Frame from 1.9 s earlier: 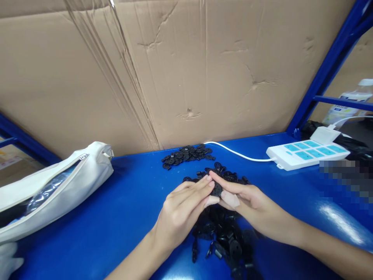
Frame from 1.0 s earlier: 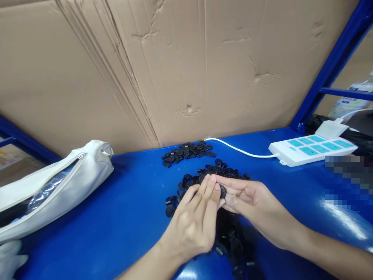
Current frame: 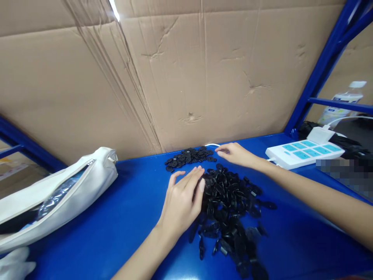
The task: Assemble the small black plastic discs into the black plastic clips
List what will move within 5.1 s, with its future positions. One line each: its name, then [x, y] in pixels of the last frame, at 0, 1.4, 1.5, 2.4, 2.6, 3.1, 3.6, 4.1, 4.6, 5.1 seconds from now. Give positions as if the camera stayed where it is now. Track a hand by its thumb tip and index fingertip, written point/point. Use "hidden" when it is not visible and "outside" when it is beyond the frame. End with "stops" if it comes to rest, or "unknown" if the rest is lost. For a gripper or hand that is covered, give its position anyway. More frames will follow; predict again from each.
black plastic clip with disc: hidden [217, 194] [217, 191] [223, 199] [224, 199] [223, 185] [223, 175] [212, 156] hidden hidden
left hand: [203, 183]/[208, 173] [213, 191]/[223, 179] [220, 198]/[223, 176] [228, 210]/[228, 181] [226, 209]/[229, 180] [229, 210]/[227, 189] [213, 194]/[218, 171] [201, 184]/[204, 169] [219, 201]/[228, 189] [219, 202]/[225, 182]

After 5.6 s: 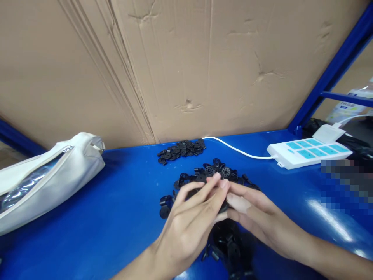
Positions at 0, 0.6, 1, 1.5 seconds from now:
left hand: [215, 208]/[228, 188] [206, 206]/[221, 187] [229, 217]/[230, 185] [220, 214]/[227, 187]
right hand: [225, 195]/[207, 184] [225, 198]/[210, 196] [225, 213]/[211, 195] [225, 212]/[210, 200]

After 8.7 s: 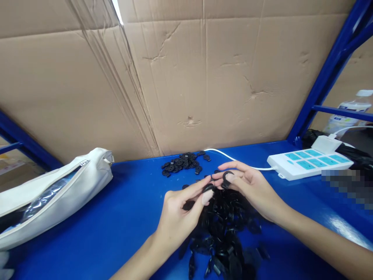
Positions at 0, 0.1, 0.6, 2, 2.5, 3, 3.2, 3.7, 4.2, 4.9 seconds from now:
black plastic clip: [208, 188] [209, 187] [218, 203] [213, 203] [210, 198] [209, 198] [210, 195] [216, 212] [225, 223] [231, 211]
small black plastic disc: [227, 178] [232, 180] [220, 203] hidden hidden hidden hidden hidden hidden hidden
left hand: [210, 195]/[214, 177] [211, 196]/[212, 181] [221, 213]/[220, 197] [218, 210]/[219, 202] [216, 204]/[216, 199] [214, 203]/[213, 197] [212, 200]/[211, 197] [219, 218]/[224, 204] [229, 228]/[229, 214] [226, 228]/[220, 217]
right hand: [225, 174]/[220, 173] [227, 177]/[220, 180] [219, 199]/[218, 209] [213, 202]/[209, 195] unknown

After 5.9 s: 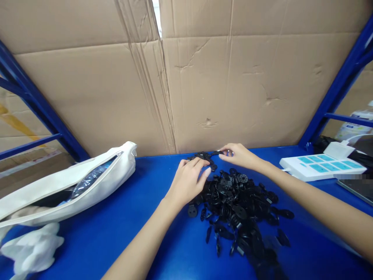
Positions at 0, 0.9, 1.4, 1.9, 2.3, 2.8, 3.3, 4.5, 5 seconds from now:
black plastic clip with disc: hidden [246, 199] [253, 207] [261, 216] [260, 219] [255, 212] [250, 192] [239, 192] [244, 196]
left hand: [212, 170]/[212, 166] [250, 202]/[244, 196] [248, 210]/[251, 207] [251, 207]/[252, 211] [271, 236]/[251, 213] [275, 224]/[247, 211] [235, 187]/[226, 179] [240, 196]/[248, 188] [247, 199]/[249, 192]

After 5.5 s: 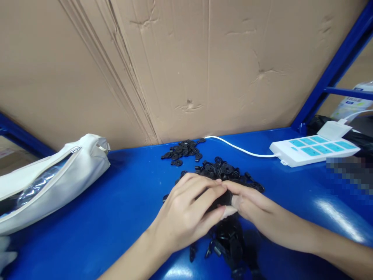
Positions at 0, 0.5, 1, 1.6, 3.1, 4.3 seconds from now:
black plastic clip with disc: [225, 198] [230, 195] [209, 169] [196, 154] hidden hidden
left hand: [229, 210]/[228, 191] [223, 204]/[232, 194] [201, 173]/[208, 169] [197, 154]/[197, 152] [222, 193]/[232, 170] [227, 206]/[241, 185]
right hand: [228, 195]/[207, 185] [230, 196]/[213, 183] [225, 194]/[213, 173] [232, 180]/[218, 172] [225, 178]/[211, 198] [235, 197]/[236, 215]

